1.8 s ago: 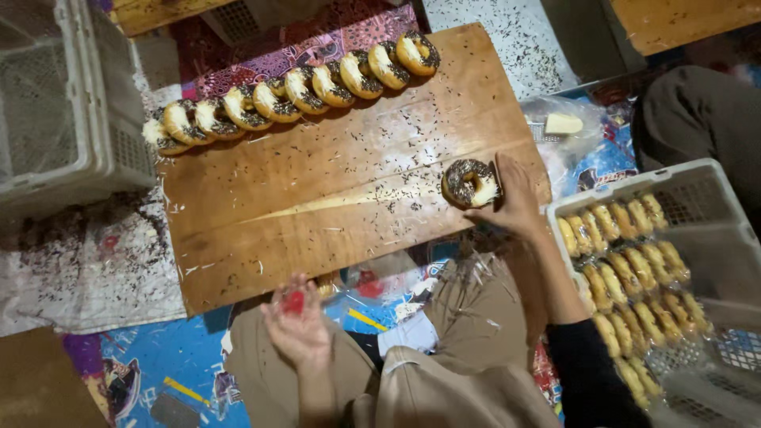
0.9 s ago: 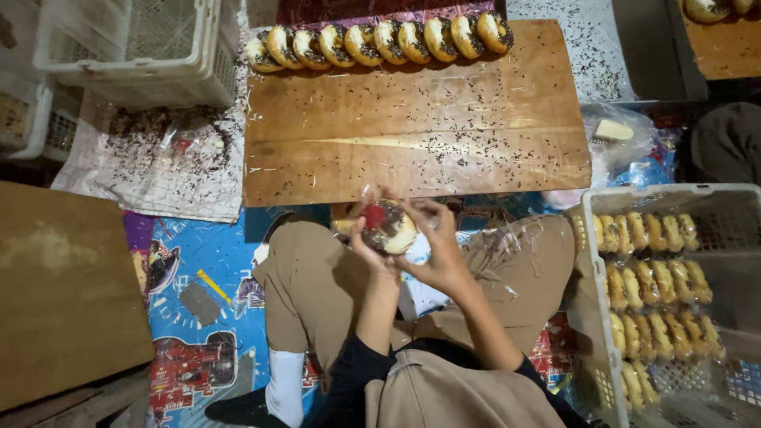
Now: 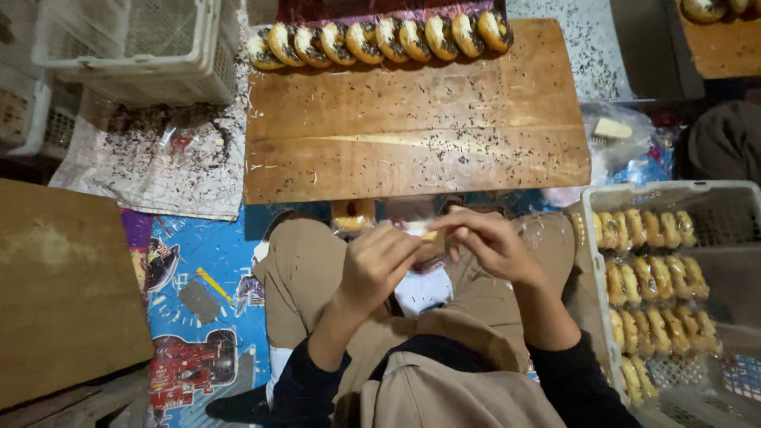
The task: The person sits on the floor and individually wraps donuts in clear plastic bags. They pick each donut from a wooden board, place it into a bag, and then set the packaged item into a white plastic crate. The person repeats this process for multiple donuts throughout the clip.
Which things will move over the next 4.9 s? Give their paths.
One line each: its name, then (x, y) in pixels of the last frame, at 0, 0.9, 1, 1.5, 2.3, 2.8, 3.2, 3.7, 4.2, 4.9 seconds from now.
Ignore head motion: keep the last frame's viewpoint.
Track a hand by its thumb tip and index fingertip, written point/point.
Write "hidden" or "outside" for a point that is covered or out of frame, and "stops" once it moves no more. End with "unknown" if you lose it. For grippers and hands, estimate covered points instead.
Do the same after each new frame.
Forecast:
chocolate sprinkle donut: (419, 235) (330, 246) (331, 276) (353, 227) (317, 294) (393, 245) (733, 375) hidden hidden hidden
stack of wrapped donuts: (352, 215) (352, 215) (352, 215) (343, 252) (326, 324) (394, 284) (677, 358) (633, 362) (656, 361) (656, 361)
clear plastic bag with red logo: (414, 231) (332, 246) (332, 278) (353, 227) (314, 289) (393, 238) (742, 374) hidden hidden hidden
left hand: (417, 250)/(412, 239) (308, 253)/(307, 256) (311, 278)/(309, 286) (346, 199)/(334, 198) (349, 367)/(281, 297) (381, 333)/(380, 246) (420, 258)/(428, 220) (379, 235)/(391, 225) (317, 268)/(321, 263) (428, 226)/(431, 232)
right hand: (448, 241)/(436, 226) (357, 237)/(362, 247) (352, 275)/(361, 287) (357, 205)/(365, 199) (352, 360)/(317, 311) (396, 316)/(394, 264) (654, 370)/(693, 349) (642, 344)/(668, 334) (390, 217)/(390, 201) (434, 263)/(425, 251)

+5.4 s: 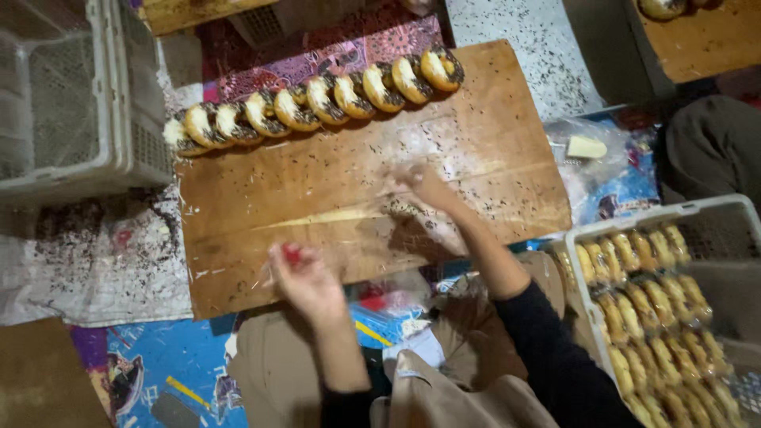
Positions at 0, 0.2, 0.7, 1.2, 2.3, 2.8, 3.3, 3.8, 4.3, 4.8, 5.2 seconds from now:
chocolate sprinkle donut: (441, 69) (438, 65) (477, 201) (396, 356) (388, 378) (416, 426) (330, 398) (322, 363) (322, 338) (323, 311) (323, 311)
clear plastic bag with red logo: (293, 254) (306, 277) (295, 305) (338, 290) (374, 349) (409, 400) (332, 393) (325, 364) (324, 338) (323, 311) (323, 311)
clear plastic bag with red logo: hidden hidden hidden hidden hidden hidden hidden hidden hidden (455, 278) (287, 299)
left hand: (265, 248)/(277, 245) (273, 280)/(287, 269) (251, 320)/(280, 295) (309, 303)/(326, 275) (347, 348)/(341, 324) (414, 415)/(407, 420) (295, 340)/(297, 341) (307, 377)/(304, 388) (350, 297)/(343, 290) (476, 349)/(472, 335) (250, 300)/(270, 293)
right hand: (386, 184)/(376, 170) (416, 65)/(477, 34) (479, 228)/(505, 178) (401, 360)/(408, 308) (411, 363)/(404, 351) (427, 398)/(424, 390) (403, 334)/(384, 294) (356, 354)/(358, 358) (381, 287)/(378, 276) (436, 311)/(437, 271) (394, 92)/(440, 66)

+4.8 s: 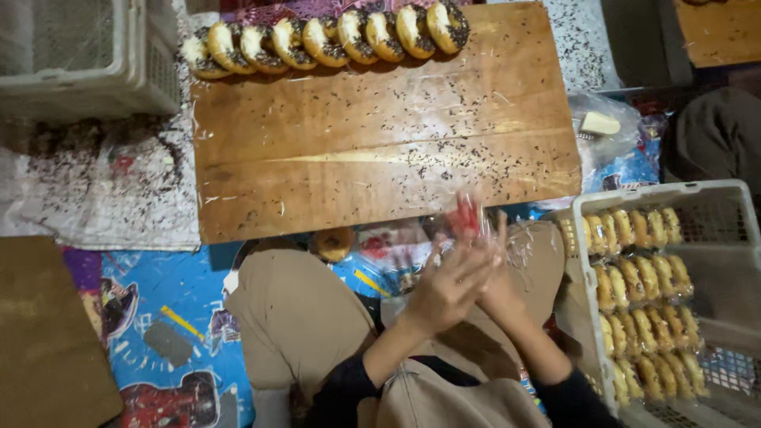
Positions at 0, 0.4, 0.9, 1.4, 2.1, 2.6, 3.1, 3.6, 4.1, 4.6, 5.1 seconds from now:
chocolate sprinkle donut: (448, 26) (446, 23) (494, 142) (484, 151) (388, 262) (363, 251) (398, 297) (397, 285) (337, 276) (326, 278) (347, 245)
clear plastic bag with red logo: (466, 221) (298, 224) (291, 245) (345, 231) (347, 242) (350, 252) (388, 293) (399, 295) (335, 292) (327, 280) (333, 262)
left hand: (482, 285)/(478, 273) (262, 222)/(281, 217) (254, 245)/(276, 232) (304, 234)/(335, 219) (353, 246)/(359, 197) (364, 261)/(361, 215) (361, 264)/(380, 250) (388, 305)/(383, 298) (310, 238)/(305, 241) (308, 285)/(300, 291) (361, 247)/(335, 251)
right hand: (441, 256)/(448, 215) (425, 33)/(473, 13) (503, 171)/(523, 112) (476, 175)/(508, 136) (384, 282)/(403, 247) (394, 271)/(389, 239) (412, 299)/(399, 282) (406, 300)/(399, 290) (357, 269)/(348, 253) (375, 255)/(380, 256) (382, 211)/(382, 211)

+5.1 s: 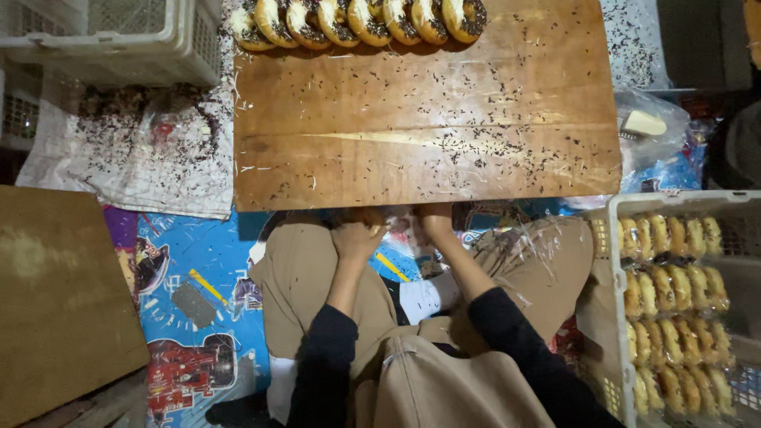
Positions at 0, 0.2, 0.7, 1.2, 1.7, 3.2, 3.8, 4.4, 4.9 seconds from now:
chocolate sprinkle donut: (464, 18) (464, 18) (464, 18) (477, 24) (527, 156) (386, 223) (474, 317) (418, 264) (431, 266)
clear plastic bag with red logo: hidden (410, 234) (441, 194) (332, 217) (376, 208) (363, 216) (461, 306) (411, 261) (422, 258)
left hand: (387, 229)/(360, 231) (411, 242)/(384, 217) (422, 193)/(419, 186) (305, 214)/(318, 199) (352, 207)/(368, 197) (383, 228)/(399, 204) (430, 275)/(427, 257) (403, 288)/(409, 277) (415, 280)/(409, 279)
right hand: (411, 195)/(410, 195) (436, 240)/(430, 231) (428, 256)/(428, 191) (457, 39)/outside (499, 174)/(552, 153) (422, 258)/(454, 204) (475, 266)/(465, 235) (430, 275)/(421, 275) (423, 291)/(425, 279)

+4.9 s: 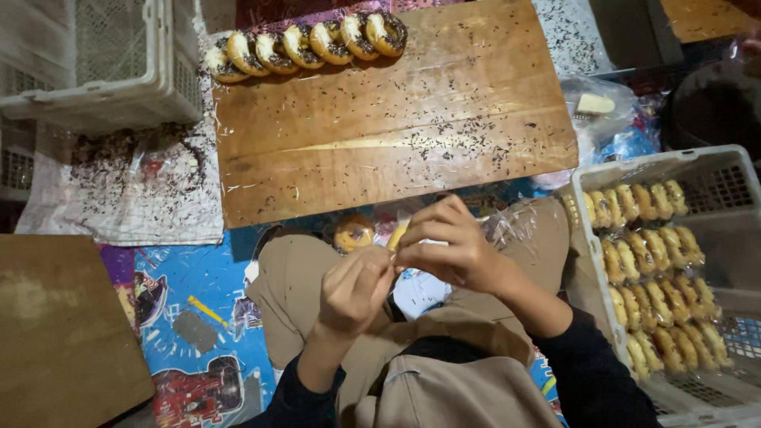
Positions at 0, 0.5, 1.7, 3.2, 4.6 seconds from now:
chocolate sprinkle donut: (400, 237) (386, 251) (334, 290) hidden hidden
chocolate sprinkle donut: (385, 33) (385, 33) (385, 33) (385, 33) (386, 222)
clear plastic bag with red logo: (397, 238) (386, 251) (334, 290) hidden hidden
clear plastic bag with red logo: hidden hidden hidden (343, 207) (353, 222)
left hand: (393, 259)/(386, 258) (380, 279)/(377, 267) (308, 287)/(308, 294) (299, 194)/(310, 188) (327, 223)/(334, 206)
right hand: (403, 269)/(402, 257) (412, 271)/(399, 261) (361, 276)/(366, 287) (378, 234)/(356, 200) (386, 245)/(429, 172)

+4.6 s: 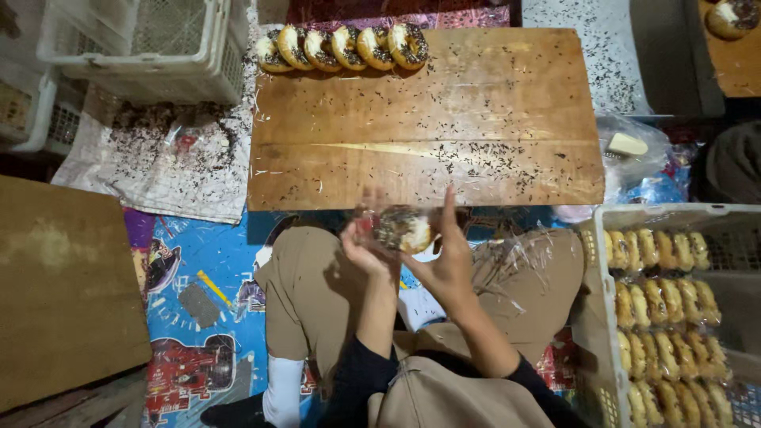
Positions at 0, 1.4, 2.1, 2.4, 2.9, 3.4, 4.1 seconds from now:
chocolate sprinkle donut: hidden (364, 236) (364, 236) (364, 236) (370, 240) (444, 269) (610, 249)
chocolate sprinkle donut: (404, 229) (397, 257) (331, 263) (344, 288) (423, 263) (448, 261) (614, 237)
clear plastic bag with red logo: (371, 225) (406, 256) (333, 265) (346, 289) (425, 265) (449, 263) (617, 239)
left hand: (346, 222)/(355, 206) (393, 278)/(391, 268) (314, 279)/(309, 278) (325, 297)/(319, 301) (371, 257)/(367, 223) (427, 230)/(465, 255) (377, 270)/(376, 230)
right hand: (402, 252)/(456, 187) (409, 287)/(411, 276) (363, 265)/(363, 276) (372, 313)/(371, 282) (417, 281)/(441, 240) (453, 266)/(467, 228) (604, 236)/(621, 226)

